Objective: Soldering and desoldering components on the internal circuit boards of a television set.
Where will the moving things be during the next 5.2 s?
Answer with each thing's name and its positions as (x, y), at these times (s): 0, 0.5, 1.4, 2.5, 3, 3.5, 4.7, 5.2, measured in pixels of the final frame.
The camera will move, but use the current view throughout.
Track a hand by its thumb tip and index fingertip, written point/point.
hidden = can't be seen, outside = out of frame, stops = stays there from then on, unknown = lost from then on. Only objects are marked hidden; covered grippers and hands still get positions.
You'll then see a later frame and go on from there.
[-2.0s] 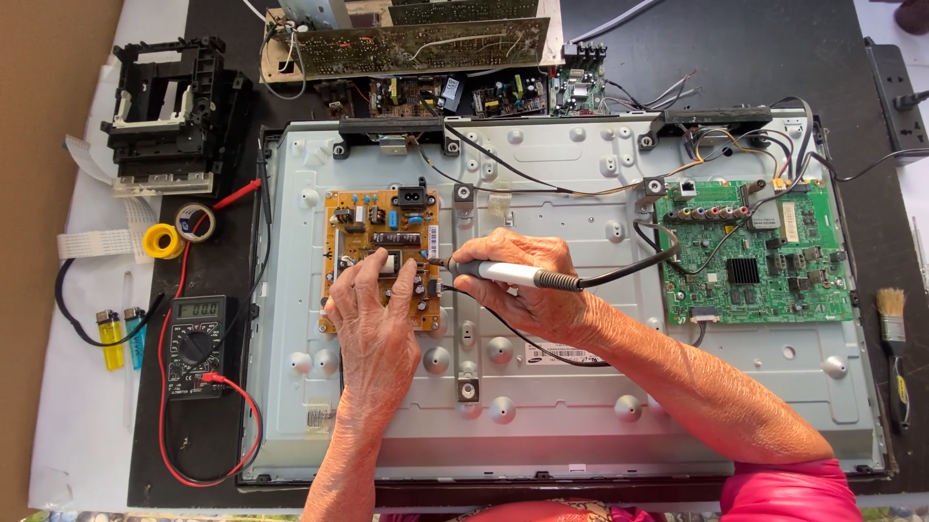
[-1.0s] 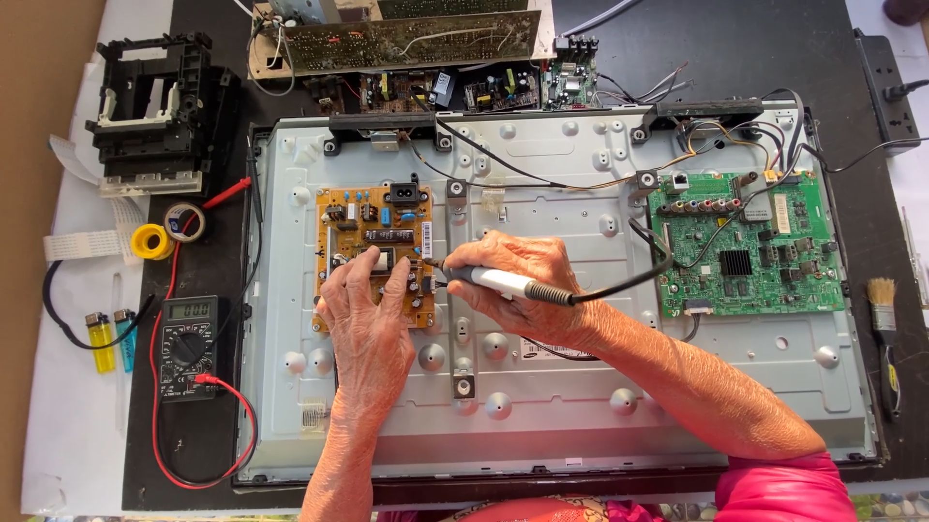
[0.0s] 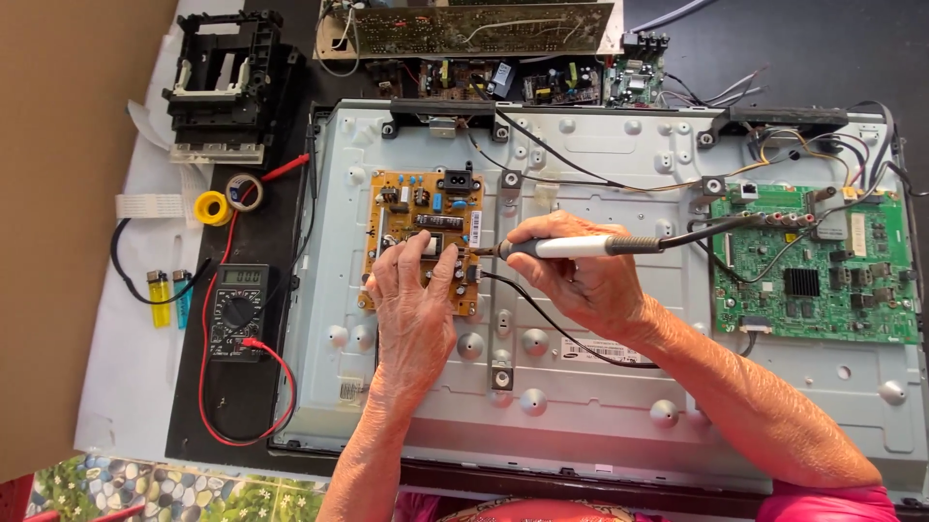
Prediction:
white soldering iron: (566, 246) (564, 245) (567, 244) hidden outside outside outside outside
left hand: (433, 288)/(453, 251) (433, 285)/(452, 251) (435, 284)/(453, 255) (435, 278)/(450, 257) (418, 296)/(451, 259) (595, 319)/(638, 287) (649, 389)/(656, 319) (653, 387)/(663, 318)

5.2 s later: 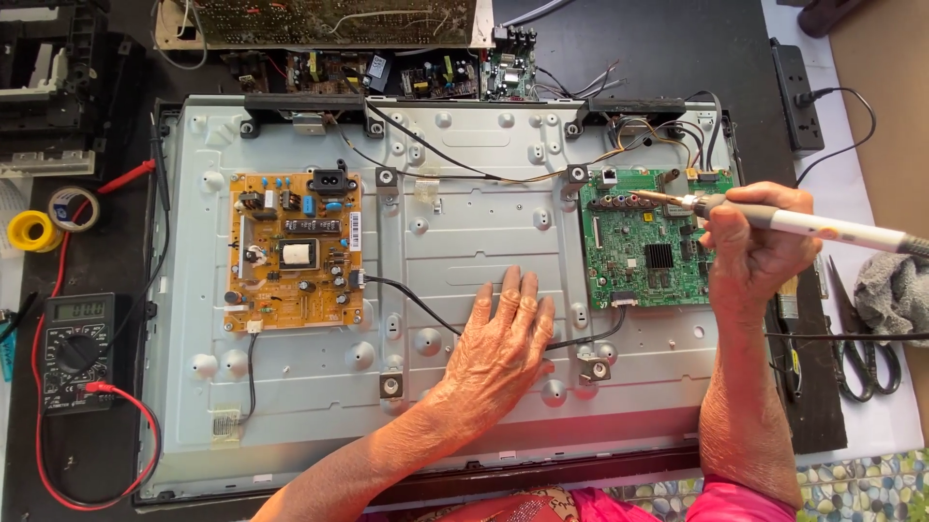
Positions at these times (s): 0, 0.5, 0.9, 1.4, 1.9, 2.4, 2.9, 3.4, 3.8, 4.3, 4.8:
white soldering iron: (781, 220) (739, 236) (728, 239) (768, 235) (748, 232) (743, 230) stops
right hand: (730, 209)/(740, 199) (680, 223)/(690, 215) (674, 224)/(683, 220) (713, 220)/(716, 217) (694, 218)/(697, 222) (691, 219)/(694, 220) (688, 219)/(696, 220) (684, 221)/(694, 220) (682, 222)/(693, 219) (685, 223)/(694, 216) (689, 219)/(696, 217)

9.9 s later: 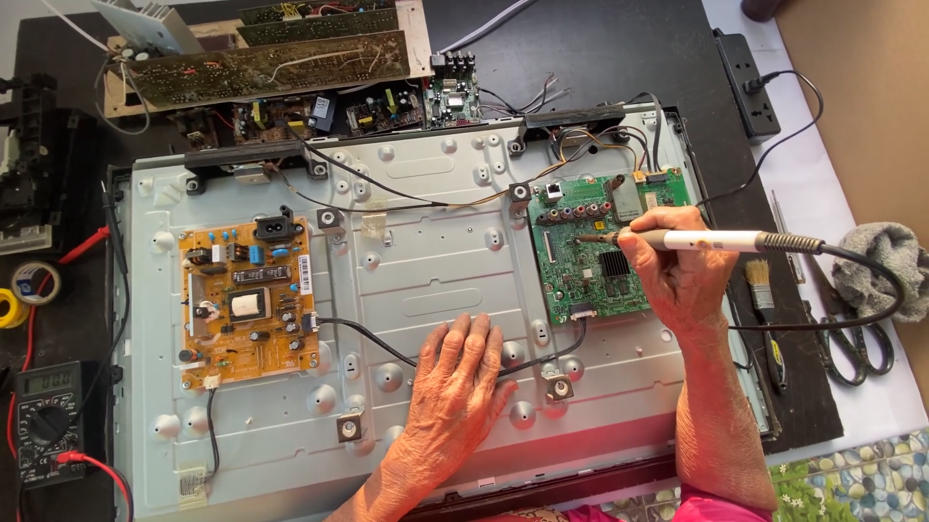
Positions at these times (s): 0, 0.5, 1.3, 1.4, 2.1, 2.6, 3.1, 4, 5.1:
white soldering iron: (684, 239) (697, 236) (701, 237) (702, 237) (711, 221) (722, 215) (734, 227) (709, 240) (676, 248)
left hand: (511, 376)/(497, 332) (511, 376)/(498, 333) (512, 375)/(499, 331) (512, 374)/(499, 331) (514, 376)/(500, 332) (513, 376)/(501, 333) (511, 324)/(521, 286) (539, 218)/(547, 212) (529, 220)/(546, 212)
right hand: (628, 235)/(637, 228) (644, 231)/(647, 233) (645, 230)/(648, 235) (648, 230)/(651, 234) (659, 220)/(662, 226) (669, 214)/(672, 223) (672, 207)/(680, 213) (650, 227)/(663, 220) (616, 231)/(630, 226)

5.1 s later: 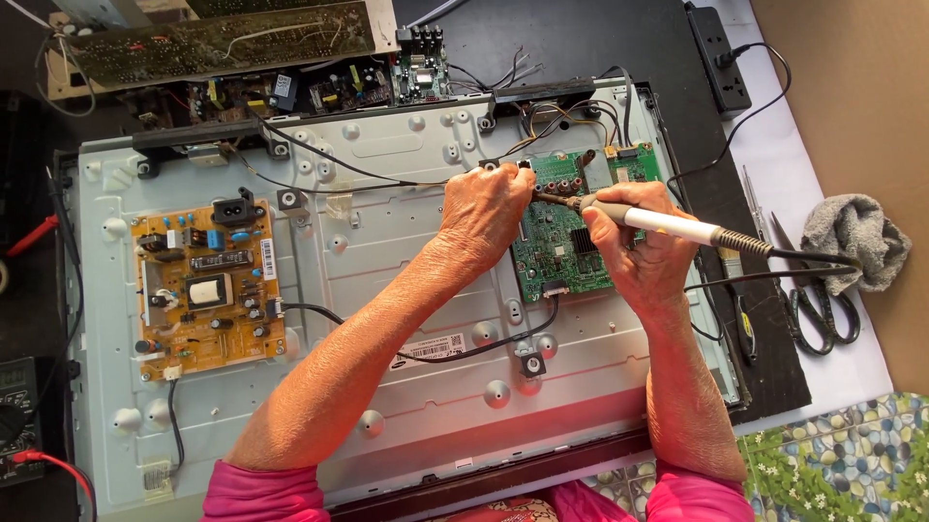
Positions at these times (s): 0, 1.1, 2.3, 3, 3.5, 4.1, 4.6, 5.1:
right hand: (584, 204)/(597, 198) (596, 201)/(611, 198) (595, 198)/(612, 197) (601, 199)/(619, 196) (597, 201)/(616, 198) (593, 200)/(611, 199) (593, 200)/(611, 199) (605, 201)/(624, 198)

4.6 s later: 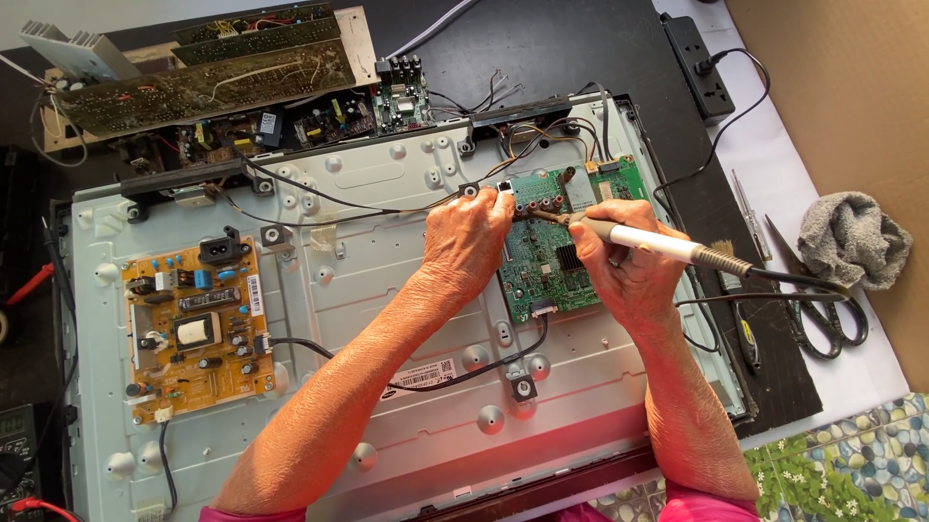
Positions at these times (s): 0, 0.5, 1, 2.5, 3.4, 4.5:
white soldering iron: (629, 236) (641, 231) (641, 230) (655, 228) (663, 222) (659, 219)
left hand: (485, 226)/(498, 216) (483, 226)/(496, 217) (483, 225)/(497, 217) (482, 226)/(496, 217) (489, 229)/(500, 218) (484, 395)/(481, 368)
right hand: (572, 217)/(589, 215) (584, 218)/(603, 214) (582, 217)/(602, 212) (601, 208)/(619, 209) (611, 205)/(625, 210) (609, 205)/(617, 210)

